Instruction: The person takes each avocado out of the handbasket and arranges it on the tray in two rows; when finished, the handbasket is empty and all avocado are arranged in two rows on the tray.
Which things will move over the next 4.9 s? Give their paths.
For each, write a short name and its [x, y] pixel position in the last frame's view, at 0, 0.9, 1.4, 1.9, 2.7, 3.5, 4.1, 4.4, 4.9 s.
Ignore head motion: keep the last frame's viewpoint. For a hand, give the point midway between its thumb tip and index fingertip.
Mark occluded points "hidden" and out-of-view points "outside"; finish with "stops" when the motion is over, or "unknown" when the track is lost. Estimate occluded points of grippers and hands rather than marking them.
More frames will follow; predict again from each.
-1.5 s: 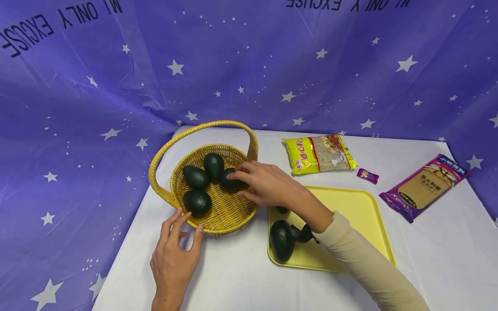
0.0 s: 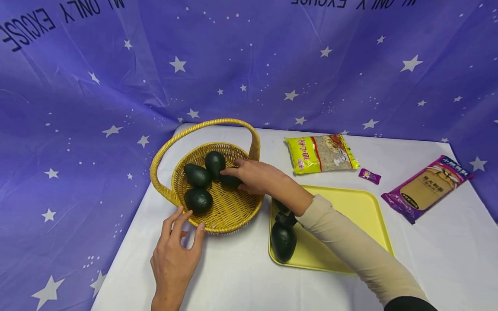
dark green avocado: [231, 180] [232, 182] [232, 183] [231, 185] [238, 185] [246, 183] [259, 182] [264, 181] [278, 180]
right hand: [228, 182] [230, 187] [229, 188] [228, 190] [234, 189] [244, 189] [257, 187] [263, 187] [276, 185]

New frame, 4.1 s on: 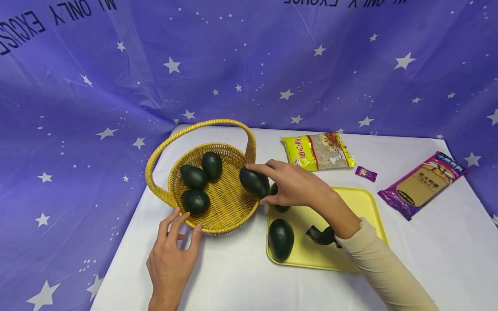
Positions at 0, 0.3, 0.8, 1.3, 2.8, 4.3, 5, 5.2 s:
dark green avocado: [254, 181] [261, 180] [276, 179] [286, 179] [311, 192] [315, 196] [307, 196] [307, 196]
right hand: [253, 187] [259, 187] [272, 185] [283, 186] [308, 195] [311, 200] stops

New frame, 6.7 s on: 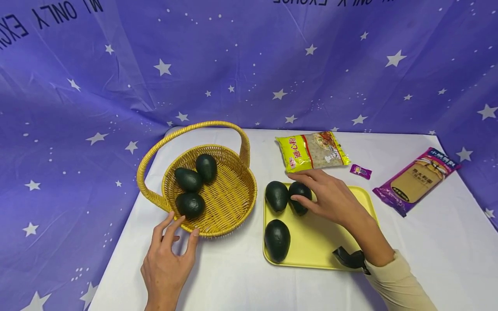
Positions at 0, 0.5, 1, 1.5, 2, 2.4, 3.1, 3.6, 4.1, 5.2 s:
right hand: [290, 188] [277, 189] [268, 188] [255, 191] [239, 196] [226, 200] [217, 201] [208, 203] [200, 202] [188, 207]

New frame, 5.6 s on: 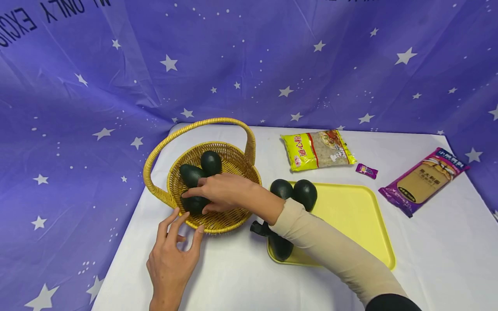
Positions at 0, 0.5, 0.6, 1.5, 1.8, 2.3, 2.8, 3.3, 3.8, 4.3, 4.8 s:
dark green avocado: [195, 204] [196, 206] [197, 207] [203, 208] [205, 207] [211, 203] [219, 198] [228, 194] [239, 192] [250, 193] [262, 195]
right hand: [191, 206] [191, 209] [192, 210] [201, 214] [203, 213] [208, 208] [217, 205] [226, 203] [237, 202] [248, 203] [260, 205]

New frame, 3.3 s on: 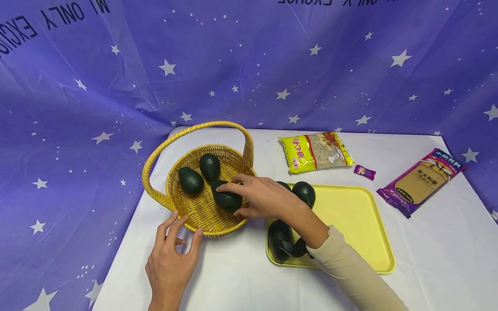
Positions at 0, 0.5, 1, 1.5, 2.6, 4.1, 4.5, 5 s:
dark green avocado: [226, 196] [237, 194] [248, 195] [260, 197] [290, 205] [309, 236] stops
right hand: [225, 205] [235, 204] [246, 205] [258, 207] [288, 216] [305, 244] [308, 249] [308, 250]

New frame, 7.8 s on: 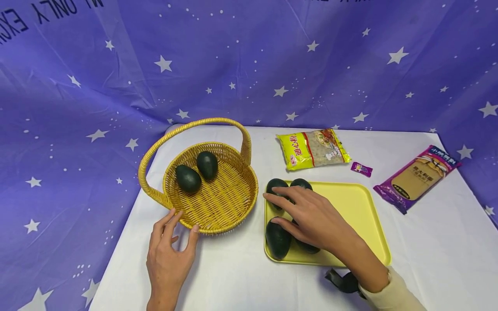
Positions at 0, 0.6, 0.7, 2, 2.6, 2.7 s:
right hand: [267, 209] [254, 202] [253, 201] [227, 184] [216, 175] [214, 175]

